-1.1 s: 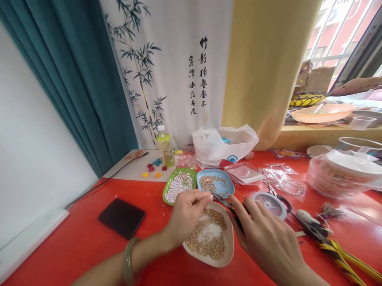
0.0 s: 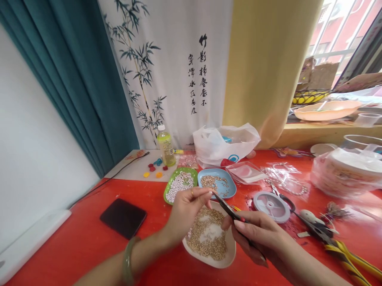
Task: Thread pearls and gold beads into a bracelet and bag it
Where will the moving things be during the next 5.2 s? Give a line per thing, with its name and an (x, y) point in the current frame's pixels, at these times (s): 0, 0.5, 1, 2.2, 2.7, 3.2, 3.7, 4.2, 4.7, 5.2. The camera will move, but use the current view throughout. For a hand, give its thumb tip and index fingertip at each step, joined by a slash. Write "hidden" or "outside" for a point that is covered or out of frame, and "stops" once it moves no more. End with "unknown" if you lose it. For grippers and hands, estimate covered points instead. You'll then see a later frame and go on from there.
black-handled needle-nose pliers: (236, 220) (236, 222) (238, 222) (245, 226) (246, 227) (245, 227) (248, 223) (248, 225) (247, 229) (249, 226)
pearl and gold bead bracelet: (191, 234) (191, 232) (190, 236) hidden (204, 223) (198, 217) (200, 221) (203, 221) (196, 216) (205, 221)
left hand: (211, 193)/(216, 198) (212, 195)/(219, 195) (213, 195)/(219, 196) (214, 204)/(218, 203) (214, 207)/(219, 203) (215, 207)/(219, 204) (211, 204)/(216, 198) (212, 206)/(218, 199) (212, 205)/(220, 205) (217, 209)/(220, 204)
right hand: (230, 219)/(232, 242) (230, 227)/(222, 218) (234, 230)/(220, 229) (236, 231)/(231, 236) (236, 231)/(226, 223) (232, 231)/(226, 224) (236, 227)/(236, 234) (237, 228)/(234, 234) (235, 233)/(231, 236) (238, 231)/(229, 227)

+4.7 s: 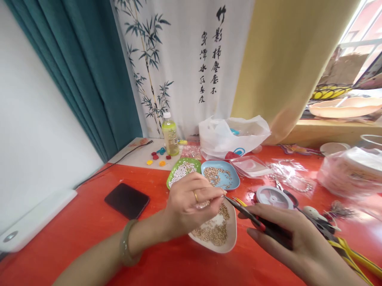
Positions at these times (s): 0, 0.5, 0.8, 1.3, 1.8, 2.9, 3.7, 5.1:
pearl and gold bead bracelet: (204, 205) (214, 210) (222, 208) (219, 215) (221, 225) (216, 227) (220, 214) (221, 209)
left hand: (221, 195)/(230, 196) (227, 199)/(230, 195) (233, 211)/(228, 199) (228, 202)/(230, 197) (228, 206)/(230, 201) (222, 202)/(230, 200) (225, 200)/(228, 195) (225, 197)/(227, 191)
right hand: (244, 224)/(238, 226) (247, 223)/(236, 217) (247, 226)/(235, 222) (247, 224)/(236, 223) (252, 231)/(236, 222) (248, 226)/(232, 208) (249, 219)/(234, 203) (262, 214)/(244, 201)

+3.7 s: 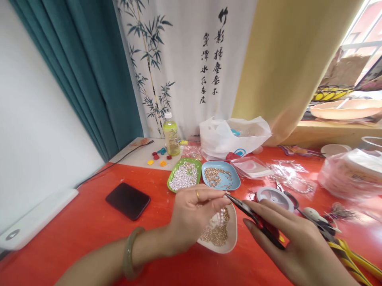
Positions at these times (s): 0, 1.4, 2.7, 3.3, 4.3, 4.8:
pearl and gold bead bracelet: (221, 214) (222, 209) (229, 207) (228, 207) (222, 206) (225, 207)
right hand: (250, 220)/(235, 203) (263, 215)/(245, 202) (257, 218)/(238, 206) (259, 218)/(237, 206) unknown

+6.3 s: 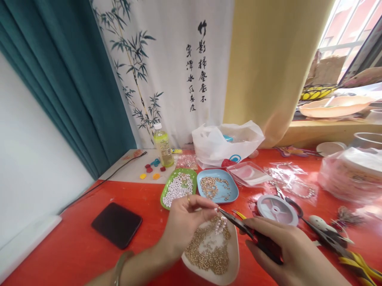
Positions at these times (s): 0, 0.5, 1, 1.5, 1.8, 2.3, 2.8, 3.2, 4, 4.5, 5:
black-handled needle-nose pliers: (250, 233) (250, 233) (251, 236) (251, 235) (250, 235) (258, 225) (282, 285) stops
pearl and gold bead bracelet: (219, 223) (219, 225) (218, 228) (217, 230) (221, 232) (215, 222) (230, 252) outside (255, 178) (259, 176) (287, 200)
small clear plastic bag: hidden hidden hidden hidden hidden hidden hidden hidden (242, 176) (244, 174) (256, 194)
left hand: (218, 210)/(215, 206) (218, 209)/(213, 209) (220, 216)/(214, 213) (221, 217)/(214, 212) (222, 217)/(214, 212) (216, 208)/(209, 204) (234, 231)/(229, 232) (251, 255)/(243, 251) (253, 273)/(253, 276) (246, 258)/(244, 260) (207, 194)/(237, 223)
right hand: (249, 236)/(239, 239) (255, 238)/(236, 230) (255, 241)/(242, 246) (254, 245)/(243, 252) (258, 244)/(238, 237) (254, 234)/(248, 232) outside/(267, 252) (276, 240)/(267, 259) (247, 179)/(250, 176) (256, 174)/(253, 175) (261, 200)/(276, 207)

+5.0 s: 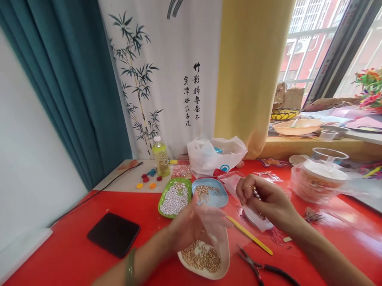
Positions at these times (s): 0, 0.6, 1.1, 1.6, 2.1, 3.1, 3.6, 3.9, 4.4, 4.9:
pearl and gold bead bracelet: (257, 195) (235, 210) (249, 195) (234, 207) (241, 213) (232, 242) (232, 247) (233, 247) (222, 229) (221, 223)
small clear plastic bag: (238, 193) (230, 238) (216, 240) (221, 240) (232, 254) (228, 239) (229, 244) (231, 244) (220, 228) (220, 221)
left hand: (202, 196)/(226, 220) (226, 262)/(237, 248) (226, 236)/(226, 243) (224, 230)/(219, 246) (229, 250)/(223, 256) (227, 246)/(230, 241) (233, 256)/(235, 251) (236, 261)/(236, 244) (223, 235)/(224, 215) (209, 203)/(214, 203)
right hand: (241, 197)/(250, 201) (229, 220)/(237, 218) (243, 185)/(240, 185) (225, 217)/(222, 198) (230, 212)/(225, 213) (227, 219)/(215, 216) (232, 229)/(229, 235) unknown

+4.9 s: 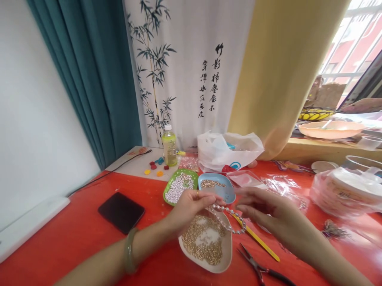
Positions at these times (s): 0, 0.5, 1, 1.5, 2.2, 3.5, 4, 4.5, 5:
pearl and gold bead bracelet: (229, 219) (234, 248) (226, 229) (224, 237) (215, 242) outside outside outside outside
small clear plastic bag: (227, 218) (233, 246) (225, 229) (222, 235) (215, 239) outside outside outside outside
left hand: (217, 197)/(222, 199) (228, 221)/(234, 225) (224, 212)/(228, 212) (224, 219)/(229, 218) (220, 209)/(216, 211) outside outside outside outside
right hand: (239, 203)/(232, 191) (230, 214)/(221, 212) (248, 172)/(243, 176) (242, 144)/(241, 142) (245, 155)/(229, 148) outside outside outside outside

